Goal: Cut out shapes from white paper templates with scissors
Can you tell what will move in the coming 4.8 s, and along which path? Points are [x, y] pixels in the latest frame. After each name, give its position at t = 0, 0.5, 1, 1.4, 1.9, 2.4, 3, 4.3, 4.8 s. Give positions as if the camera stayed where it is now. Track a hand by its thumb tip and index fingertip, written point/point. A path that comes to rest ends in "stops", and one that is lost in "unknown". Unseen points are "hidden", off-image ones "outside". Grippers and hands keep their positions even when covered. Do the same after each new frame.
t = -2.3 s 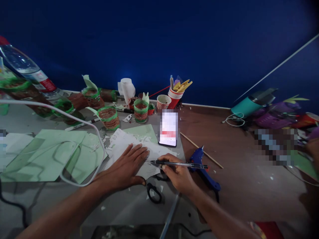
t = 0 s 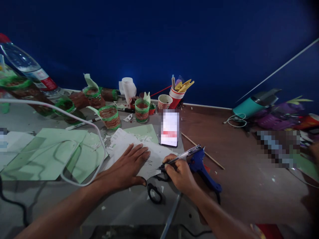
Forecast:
clear and black pen: [179, 157] [180, 157] [180, 157] [180, 157] [181, 157] [187, 158] [185, 167] [179, 173] [179, 175]
large white paper sheet: [141, 151] [141, 151] [141, 151] [141, 151] [141, 151] [141, 152] [140, 149] [138, 135] [132, 127]
right hand: [167, 166]/[164, 165] [167, 164]/[165, 163] [168, 165]/[164, 164] [167, 164]/[164, 163] [167, 162]/[165, 161] [171, 162]/[168, 158] [168, 162]/[164, 153] [165, 167]/[160, 156] [167, 166]/[162, 154]

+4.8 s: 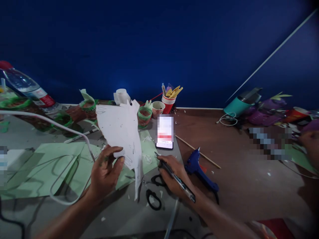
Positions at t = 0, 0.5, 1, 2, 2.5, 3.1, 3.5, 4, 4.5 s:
clear and black pen: [175, 177] [169, 181] [162, 185] [162, 165] stops
large white paper sheet: [127, 135] [129, 129] [130, 131] [115, 121] [117, 121] [125, 126] [122, 127] [124, 128] [113, 125]
black-handled scissors: [149, 185] [149, 185] [149, 185] [143, 189] [144, 187] [146, 186] [155, 199] [147, 207] [141, 185]
left hand: [121, 158]/[120, 150] [116, 154]/[116, 145] [120, 150]/[112, 133] [115, 149]/[111, 134] [117, 150]/[115, 136] [121, 151]/[120, 140] [118, 151]/[118, 138] [120, 151]/[120, 139] [110, 146]/[110, 134]
right hand: [163, 170]/[157, 159] [160, 172]/[153, 162] [157, 172]/[149, 162] [155, 191]/[150, 185] [155, 192]/[151, 183] [157, 196]/[153, 187] [175, 213]/[162, 200] [161, 227]/[146, 216] [152, 192]/[144, 186]

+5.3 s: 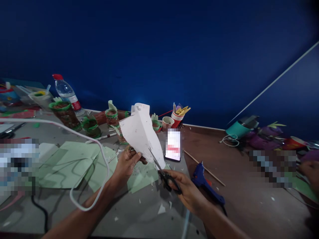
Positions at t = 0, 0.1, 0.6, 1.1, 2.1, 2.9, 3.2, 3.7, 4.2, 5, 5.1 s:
large white paper sheet: [142, 133] [143, 134] [146, 134] [148, 135] [159, 139] [160, 136] [168, 138] [168, 137] [171, 139] [184, 155] [185, 155]
left hand: [143, 153]/[142, 149] [145, 154]/[142, 150] [145, 156]/[143, 151] [145, 157]/[143, 151] [148, 161]/[149, 152] [151, 164]/[150, 163] [150, 166]/[151, 164] [151, 167]/[154, 164] [150, 169]/[154, 164] [146, 172]/[153, 172] [146, 173]/[153, 172]
right hand: [167, 180]/[160, 173] [165, 180]/[158, 173] [162, 179]/[155, 175] [162, 185]/[156, 176] [160, 188]/[157, 179] [158, 184]/[153, 174] [159, 183]/[154, 174] [159, 183]/[154, 173] [160, 182]/[155, 173] [168, 188]/[161, 183] [169, 189]/[161, 185]

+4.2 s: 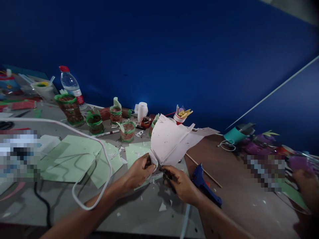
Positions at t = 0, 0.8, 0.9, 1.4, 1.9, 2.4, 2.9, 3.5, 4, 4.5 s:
large white paper sheet: [174, 139] [187, 155] [188, 156] [183, 140] [189, 154] [191, 166] [191, 168] [182, 160] [185, 165] [185, 165]
black-handled scissors: [162, 170] [166, 173] [166, 173] [164, 166] [166, 169] [167, 171] [169, 175] [185, 150] [169, 162] hidden
small white paper cutout: hidden hidden hidden hidden hidden hidden [153, 166] [149, 154] [151, 157] [152, 156]
left hand: [155, 167]/[158, 162] [151, 169]/[157, 170] [152, 170]/[158, 170] [154, 164]/[154, 167] [156, 163]/[155, 167] [155, 167]/[159, 167] [156, 170]/[160, 170] [153, 152]/[150, 152] [153, 157]/[150, 157] [156, 156]/[152, 157]
right hand: [164, 180]/[158, 171] [172, 186]/[164, 181] [173, 187]/[165, 182] [167, 174]/[159, 171] [169, 183]/[161, 176] [172, 185]/[163, 176] [173, 186]/[164, 177] [190, 153]/[182, 150] [175, 168]/[165, 162] unknown

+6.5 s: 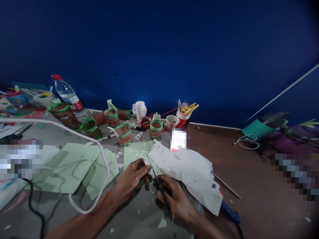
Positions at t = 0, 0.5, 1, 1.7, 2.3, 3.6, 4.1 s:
small white paper cutout: [148, 167] [147, 167] [147, 168] [148, 170] [150, 174] [148, 161] [148, 164]
left hand: [152, 165]/[146, 171] [153, 166]/[146, 173] [150, 166]/[146, 173] [152, 169]/[147, 176] [155, 175]/[149, 179] [147, 162]/[142, 162] [149, 165]/[146, 165]

